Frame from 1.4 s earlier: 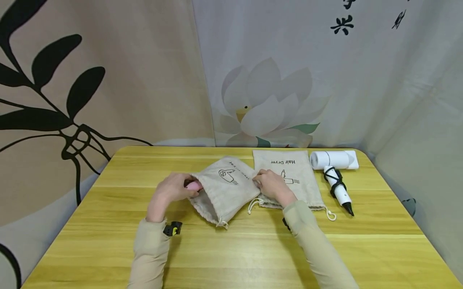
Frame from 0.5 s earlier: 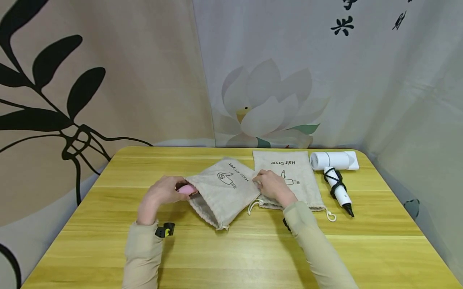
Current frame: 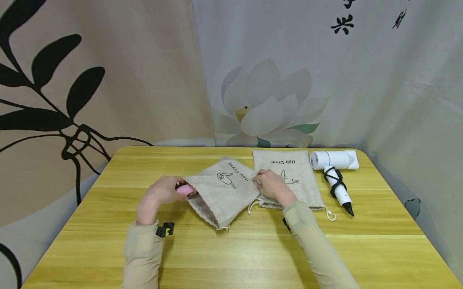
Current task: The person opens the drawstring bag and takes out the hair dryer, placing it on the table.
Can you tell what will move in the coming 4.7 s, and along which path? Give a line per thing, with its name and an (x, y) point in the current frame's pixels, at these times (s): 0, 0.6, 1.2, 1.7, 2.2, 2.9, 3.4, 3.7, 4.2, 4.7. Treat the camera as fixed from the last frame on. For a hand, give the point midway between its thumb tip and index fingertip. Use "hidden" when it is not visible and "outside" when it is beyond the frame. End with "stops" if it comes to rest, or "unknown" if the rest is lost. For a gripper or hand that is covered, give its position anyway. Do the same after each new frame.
beige drawstring bag: (224, 191) (223, 191) (221, 190) (222, 190) (222, 192) (220, 193) (220, 193) (220, 185) (221, 181) (222, 181)
right hand: (250, 182) (243, 177) (235, 178) (235, 179) (235, 179) (235, 179) (235, 178) (236, 175) (236, 179) (236, 180)

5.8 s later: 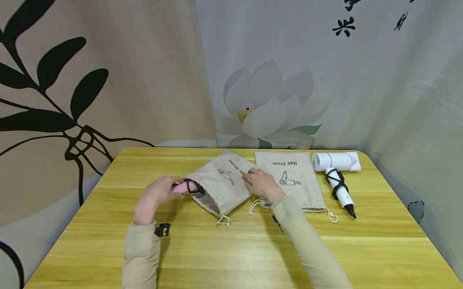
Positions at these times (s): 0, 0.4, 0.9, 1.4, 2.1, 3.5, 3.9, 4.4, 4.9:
pink hair dryer: (191, 187) (192, 187) (197, 192) (200, 194) (204, 197) (209, 195) stops

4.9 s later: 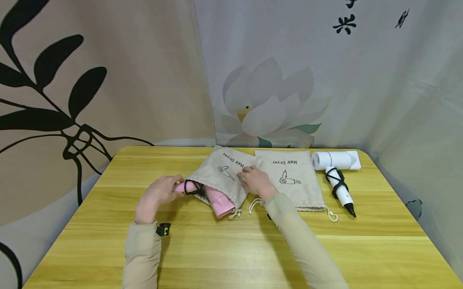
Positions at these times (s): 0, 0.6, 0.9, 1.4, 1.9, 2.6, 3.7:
pink hair dryer: (211, 195) (212, 195) (213, 195) (214, 195) (215, 197) (214, 211) (179, 161)
left hand: (180, 190) (180, 190) (180, 191) (181, 191) (181, 194) (182, 198) (157, 177)
right hand: (234, 179) (234, 178) (230, 182) (229, 186) (231, 183) (231, 181) (230, 192)

